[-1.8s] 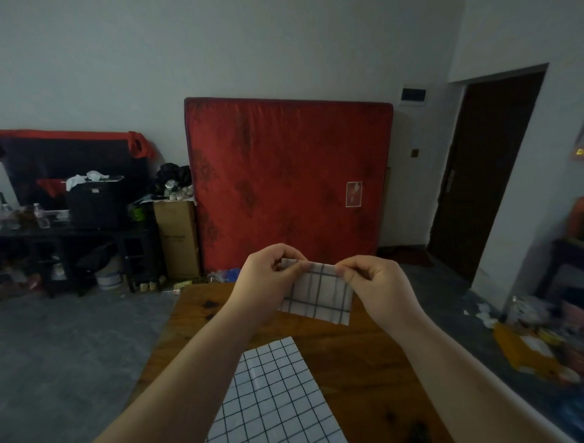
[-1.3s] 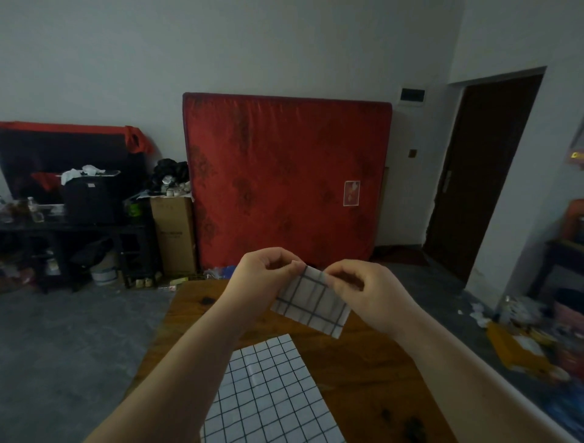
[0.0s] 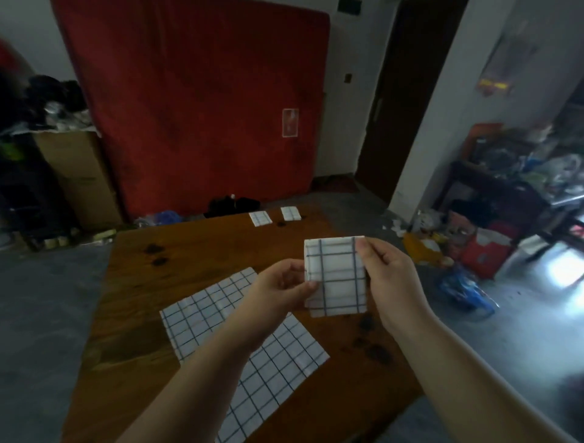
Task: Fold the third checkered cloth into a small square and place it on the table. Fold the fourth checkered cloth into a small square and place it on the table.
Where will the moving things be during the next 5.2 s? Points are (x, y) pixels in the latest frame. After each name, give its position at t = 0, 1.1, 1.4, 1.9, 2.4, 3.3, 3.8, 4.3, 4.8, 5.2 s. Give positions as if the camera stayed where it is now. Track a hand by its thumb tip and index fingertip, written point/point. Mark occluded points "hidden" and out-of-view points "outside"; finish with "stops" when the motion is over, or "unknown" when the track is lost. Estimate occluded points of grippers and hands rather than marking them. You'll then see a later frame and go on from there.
white checkered cloth: (336, 276) outside outside (573, 219) (482, 173) (342, 147) (289, 142) (245, 155) (212, 184) (219, 219)
left hand: (311, 283)/(315, 273) outside outside (575, 209)/(573, 209) (482, 172)/(481, 169) (346, 143)/(344, 142) (295, 138)/(294, 136) (255, 146)/(252, 146) (227, 169)/(224, 171) (232, 196)/(232, 199)
right hand: (360, 237)/(345, 239) outside outside outside (493, 172)/(492, 167) (351, 144)/(349, 141) (298, 136)/(296, 134) (255, 143)/(254, 140) (221, 166)/(220, 165) (220, 194)/(219, 194)

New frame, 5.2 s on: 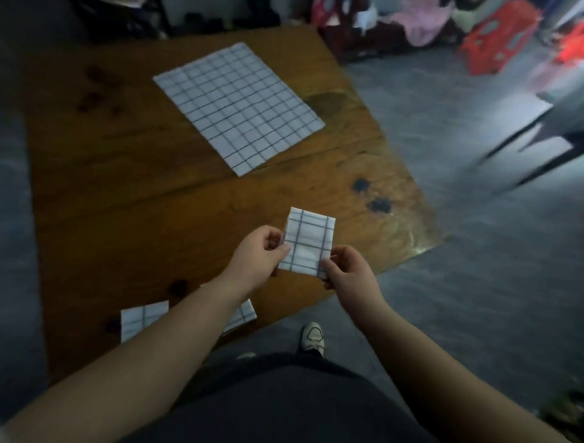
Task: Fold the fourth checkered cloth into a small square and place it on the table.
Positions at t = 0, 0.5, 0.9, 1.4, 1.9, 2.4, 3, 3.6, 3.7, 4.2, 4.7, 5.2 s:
white checkered cloth: (308, 242) (296, 268) (297, 268) (291, 256) stops
left hand: (289, 243)/(288, 237) (283, 275)/(277, 278) (290, 284)/(287, 280) (227, 316)/(199, 290) outside outside outside outside outside outside outside outside
right hand: (322, 259)/(321, 255) (316, 270)/(317, 270) (324, 277)/(310, 270) (262, 294)/(238, 263) outside outside outside outside outside outside outside outside

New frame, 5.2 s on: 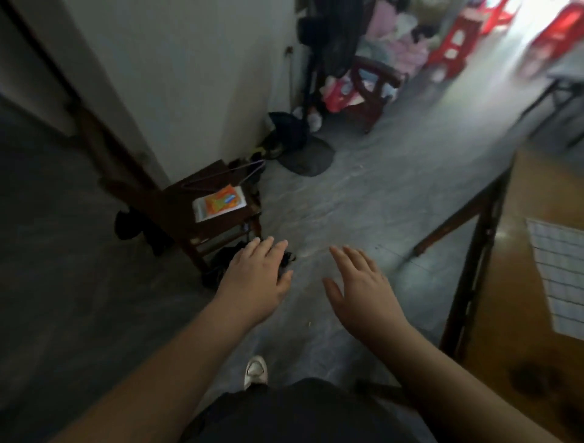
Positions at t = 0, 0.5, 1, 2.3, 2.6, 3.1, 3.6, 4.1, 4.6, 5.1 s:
white checkered cloth: (561, 277) (561, 277) (561, 277) (553, 285) (559, 265) (576, 269) (551, 292) (566, 286) (567, 289) (564, 293)
left hand: (292, 266)/(285, 234) (424, 199)/(428, 179) (547, 207)/(560, 200) (494, 208)/(504, 217) (523, 196)/(523, 199) outside outside outside (526, 241)/(550, 252) (520, 247)/(540, 258)
right hand: (324, 274)/(335, 241) (454, 220)/(473, 207) (555, 237)/(575, 241) (478, 282)/(485, 281) (499, 271)/(505, 271) outside outside outside (525, 259)/(541, 269) (523, 245)/(539, 260)

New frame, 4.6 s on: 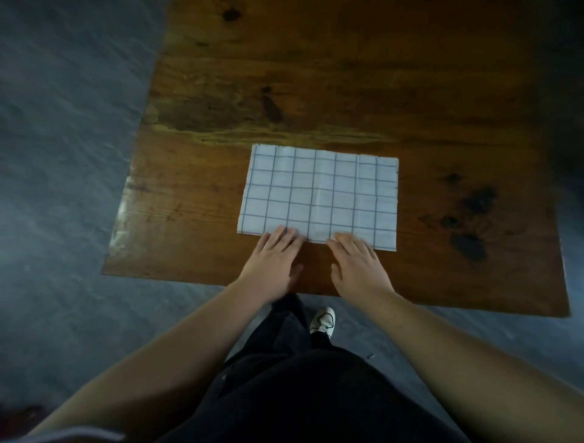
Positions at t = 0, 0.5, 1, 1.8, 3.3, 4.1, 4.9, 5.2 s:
white checkered cloth: (319, 195) (328, 197) (326, 202) (324, 205) (324, 204) (327, 206) (310, 208) (310, 214)
left hand: (302, 261)/(302, 230) (315, 268)/(313, 237) (294, 280)/(289, 246) (279, 274)/(276, 242) (304, 262)/(312, 240) (317, 226)/(328, 216) (288, 214)/(279, 218) (286, 239)/(276, 232)
right hand: (333, 262)/(329, 236) (321, 272)/(320, 241) (335, 281)/(337, 250) (369, 274)/(381, 244) (382, 252)/(377, 244) (395, 231)/(413, 204) (332, 269)/(327, 238) (324, 292)/(321, 251)

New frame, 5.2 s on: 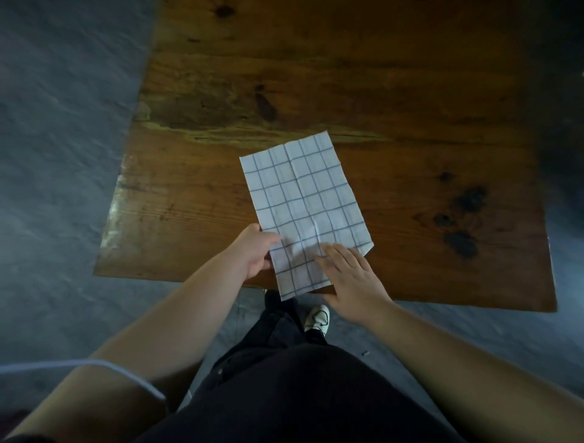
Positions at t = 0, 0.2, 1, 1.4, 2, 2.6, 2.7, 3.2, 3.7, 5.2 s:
white checkered cloth: (305, 213) (309, 226) (294, 195) (294, 192) (295, 195) (296, 196) (297, 196) (295, 196) (296, 197) (302, 202)
left hand: (280, 239)/(271, 231) (283, 260)/(264, 242) (267, 244)/(268, 234) (256, 224)/(256, 224) (282, 249)/(285, 223) (277, 260)/(269, 229) (268, 260)/(257, 230) (307, 253)/(296, 223) (268, 258)/(256, 228) (282, 237)/(289, 214)
right hand: (319, 291)/(316, 250) (337, 297)/(321, 265) (307, 167)/(303, 173) (306, 199)/(293, 189) (303, 255)/(299, 225) (321, 253)/(324, 223) (334, 251)/(338, 222) (307, 257)/(304, 226) (340, 243)/(337, 223) (340, 194)/(340, 169)

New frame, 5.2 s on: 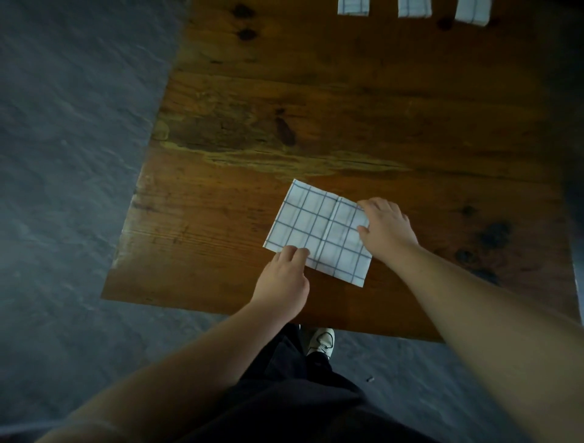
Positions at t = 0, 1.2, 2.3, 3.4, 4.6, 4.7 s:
white checkered cloth: (321, 232) (316, 277) (313, 246) stops
left hand: (300, 269)/(307, 245) (282, 329)/(291, 300) (279, 261)/(281, 232) (305, 300)/(298, 265) (288, 302)/(297, 280) (294, 304)/(305, 287)
right hand: (360, 225)/(361, 199) (353, 335)/(347, 314) (343, 272)/(333, 246) (323, 299)/(327, 266) (340, 274)/(338, 251) (338, 253)/(333, 227)

